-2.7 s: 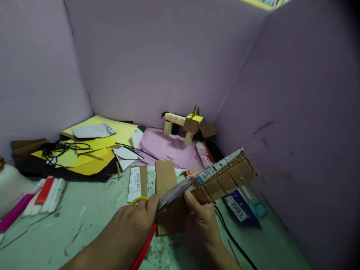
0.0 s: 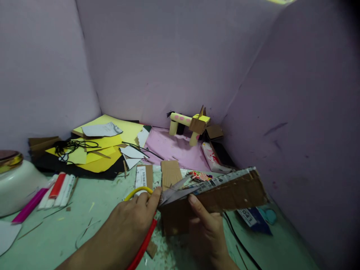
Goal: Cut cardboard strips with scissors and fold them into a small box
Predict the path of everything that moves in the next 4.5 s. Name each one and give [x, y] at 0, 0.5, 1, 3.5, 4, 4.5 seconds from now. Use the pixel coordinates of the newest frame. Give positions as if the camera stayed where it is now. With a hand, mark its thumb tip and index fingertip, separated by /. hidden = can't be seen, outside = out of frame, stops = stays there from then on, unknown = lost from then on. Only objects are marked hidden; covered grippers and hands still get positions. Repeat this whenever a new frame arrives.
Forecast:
cardboard strip with white label edge: [209, 198] [209, 199] hidden [219, 194] [219, 193] [209, 193]
left hand: [139, 215]/[160, 192] [141, 206]/[160, 189] [143, 207]/[161, 193] [148, 213]/[166, 195] [147, 215]/[165, 204] [155, 204]/[164, 197]

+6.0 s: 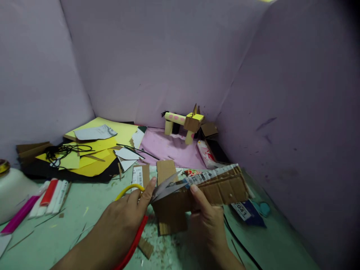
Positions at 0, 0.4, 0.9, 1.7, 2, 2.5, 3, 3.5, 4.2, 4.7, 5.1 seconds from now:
scissors with red and yellow handles: hidden [148, 199] [149, 198] [153, 202] [153, 204] [156, 205] [157, 207] [154, 206] [154, 204] [155, 203] [159, 203]
cardboard strip with white label edge: [200, 193] [202, 193] [202, 193] [199, 195] [200, 196] [199, 196] [198, 197] [200, 194] [195, 201] [199, 195] [198, 199]
right hand: [194, 186]/[196, 178] [192, 187]/[193, 186] [193, 187]/[192, 185] [186, 193]/[187, 179] [184, 200]/[185, 198] [183, 200]/[185, 198] [187, 195]/[191, 175] [183, 192]/[185, 186] [189, 195]/[186, 182] [189, 199]/[189, 191] [188, 199]/[188, 196]

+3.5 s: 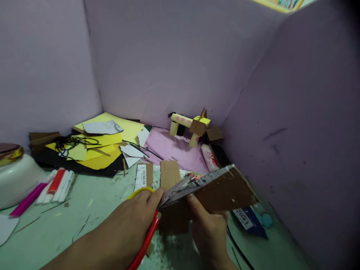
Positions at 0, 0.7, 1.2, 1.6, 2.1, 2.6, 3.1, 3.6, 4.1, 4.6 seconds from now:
cardboard strip with white label edge: [205, 197] [199, 204] [203, 199] [202, 202] [202, 202] [199, 201] [200, 202] [201, 202] [202, 201] [204, 202]
left hand: [151, 211]/[168, 193] [142, 211]/[160, 191] [138, 223]/[159, 193] [144, 218]/[163, 202] [142, 213]/[160, 200] [139, 217]/[158, 200] [138, 224]/[158, 201] [138, 215]/[159, 203] unknown
right hand: [188, 194]/[190, 188] [194, 198]/[190, 185] [192, 201]/[193, 194] [192, 202]/[193, 199] [197, 198]/[194, 184] [196, 193]/[200, 178] [196, 194]/[198, 178] [197, 194]/[195, 179] [196, 192]/[196, 186] [192, 199]/[193, 188]

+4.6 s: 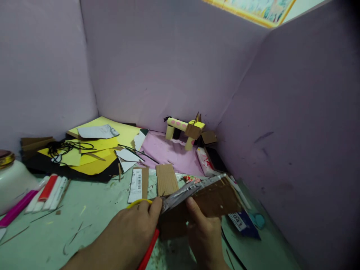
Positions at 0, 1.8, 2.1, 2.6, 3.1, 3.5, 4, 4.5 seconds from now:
scissors with red and yellow handles: [159, 209] [136, 202] [142, 197] [147, 205] [144, 202] [132, 191] [112, 182] [106, 184]
cardboard strip with white label edge: [199, 205] [191, 202] [178, 215] [172, 221] [175, 219] [170, 224] [157, 235] [129, 197]
left hand: [136, 239]/[159, 208] [143, 203]/[147, 198] [157, 206]/[154, 195] [155, 219]/[158, 205] [157, 202]/[154, 199] [139, 189]/[139, 179] [117, 180]/[111, 175] [129, 175]/[126, 175]
right hand: [186, 202]/[188, 191] [193, 189]/[196, 178] [185, 195]/[190, 176] [191, 189]/[193, 178] [194, 189]/[195, 178] [191, 190]/[192, 179] [168, 202]/[165, 191] [176, 174]/[177, 176]

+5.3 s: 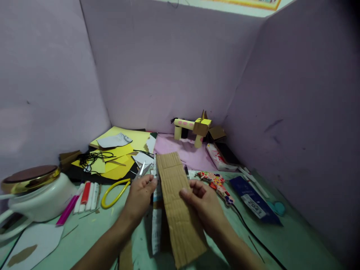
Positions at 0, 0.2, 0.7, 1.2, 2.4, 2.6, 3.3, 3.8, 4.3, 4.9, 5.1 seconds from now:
plain brown cardboard strip: [180, 206] [175, 203] [171, 204] [164, 197] [167, 199] [168, 198] [166, 208] [179, 207] [182, 206] [169, 204] [176, 207]
left hand: [162, 179]/[162, 185] [165, 180]/[168, 184] [163, 180]/[168, 182] [161, 178]/[159, 175] [168, 184]/[165, 174] [170, 184]/[163, 174] [169, 181]/[163, 176] [183, 202]/[184, 189] [185, 201]/[183, 201] [175, 184]/[169, 176] [183, 193]/[178, 183]
right hand: [181, 188]/[185, 187] [175, 191]/[184, 195] [173, 195]/[171, 193] [176, 193]/[164, 197] [166, 216]/[168, 195] [167, 216]/[168, 196] [173, 230]/[163, 219] [176, 183]/[168, 184] [178, 189]/[166, 184] [171, 191]/[162, 179] [181, 179]/[176, 183]

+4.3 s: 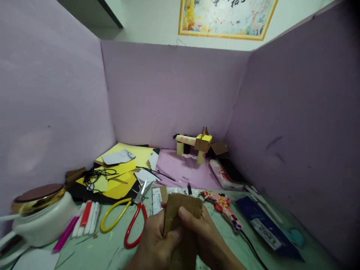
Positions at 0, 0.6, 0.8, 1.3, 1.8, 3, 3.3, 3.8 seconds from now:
plain brown cardboard strip: [183, 232] [170, 230] [177, 233] [187, 252] [156, 207] [180, 209] [171, 209] [175, 209]
black marker pen: [190, 191] [190, 191] [190, 191] [190, 191] [190, 191] [190, 191] [193, 196] [269, 208]
left hand: [186, 226]/[185, 226] [176, 206]/[171, 196] [185, 217]/[180, 205] [196, 222]/[190, 216] [151, 190]/[155, 185] [168, 204]/[166, 209] [172, 208]/[169, 205] [177, 209]/[172, 209]
right hand: [178, 213]/[167, 206] [172, 214]/[163, 200] [182, 200]/[178, 204] [197, 187]/[195, 199] [193, 200]/[192, 204] [182, 206]/[178, 205] [189, 206]/[192, 198] [279, 215]/[278, 219]

